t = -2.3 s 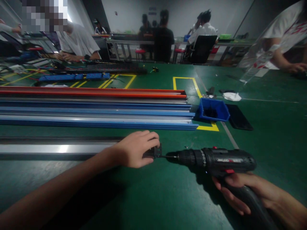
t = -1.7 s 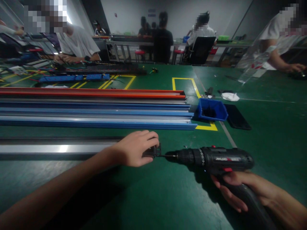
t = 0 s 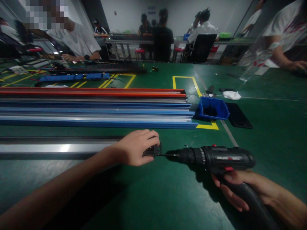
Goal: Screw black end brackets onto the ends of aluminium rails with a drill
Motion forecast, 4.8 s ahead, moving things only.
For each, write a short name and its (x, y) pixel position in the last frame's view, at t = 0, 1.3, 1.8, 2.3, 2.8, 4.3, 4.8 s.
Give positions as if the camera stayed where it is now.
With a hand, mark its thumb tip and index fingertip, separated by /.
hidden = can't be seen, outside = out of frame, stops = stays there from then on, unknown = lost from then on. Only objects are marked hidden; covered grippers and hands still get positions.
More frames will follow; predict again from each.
black cordless drill: (222, 160) (222, 160) (222, 160) (222, 160) (221, 159) (266, 157) (261, 163)
small screw: (185, 146) (185, 146) (185, 146) (185, 146) (185, 146) (185, 146) (175, 139)
left hand: (152, 159)/(157, 148) (153, 159)/(157, 149) (153, 160)/(157, 149) (152, 159)/(156, 149) (152, 159)/(161, 143) (177, 161)/(170, 151) (194, 156)/(186, 155)
right hand: (226, 177)/(217, 184) (228, 177)/(216, 183) (228, 177)/(216, 183) (227, 176)/(215, 181) (228, 177)/(215, 182) (267, 169)/(245, 163) (266, 173)/(242, 171)

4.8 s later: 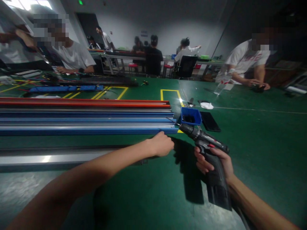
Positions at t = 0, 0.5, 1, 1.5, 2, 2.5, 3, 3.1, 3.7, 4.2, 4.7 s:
black cordless drill: (207, 144) (201, 150) (196, 152) (196, 154) (196, 154) (195, 151) (192, 153) (194, 154) stops
small screw: (161, 139) (151, 131) (147, 139) (147, 144) (147, 145) (148, 141) stops
left hand: (173, 148)/(168, 149) (150, 134)/(151, 138) (144, 134)/(147, 139) (146, 139)/(147, 144) (145, 139)/(147, 144) (145, 138)/(146, 146) (144, 136)/(144, 144) (144, 136)/(145, 143) (145, 137)/(147, 144) (145, 137)/(147, 143) (146, 140)/(148, 142)
right hand: (210, 149)/(198, 151) (203, 159)/(191, 162) (199, 163)/(186, 166) (199, 167)/(186, 169) (199, 167)/(186, 170) (199, 162)/(187, 164) (196, 165)/(185, 170) (197, 166)/(186, 170) (199, 164)/(187, 166) stops

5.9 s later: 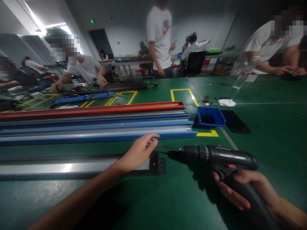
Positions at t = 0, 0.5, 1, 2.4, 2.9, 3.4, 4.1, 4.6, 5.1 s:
black cordless drill: (225, 159) (225, 159) (224, 160) (211, 148) stops
small screw: (159, 146) (160, 156) (160, 157) (158, 148) (158, 148) (158, 148) hidden hidden hidden
left hand: (159, 143)/(161, 139) (161, 150)/(156, 154) (160, 149)/(154, 155) (159, 142)/(153, 148) (159, 142)/(153, 148) (159, 142)/(153, 147) (157, 142)/(152, 147) stops
right hand: (234, 177)/(218, 177) (238, 180)/(220, 181) (236, 180)/(219, 181) (217, 160)/(210, 168) (218, 161)/(212, 169) (217, 161)/(211, 169) (216, 161)/(211, 170) (215, 161)/(212, 169) (218, 162)/(210, 171)

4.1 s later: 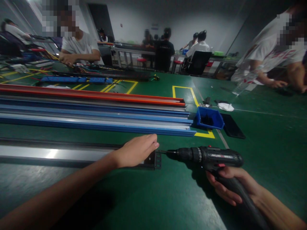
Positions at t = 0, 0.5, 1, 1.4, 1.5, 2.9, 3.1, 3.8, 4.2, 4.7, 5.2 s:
right hand: (219, 172)/(214, 181) (219, 172)/(215, 181) (222, 174)/(213, 182) (225, 174)/(214, 180) (224, 174)/(213, 181) (215, 169)/(209, 176) (216, 170)/(209, 177) stops

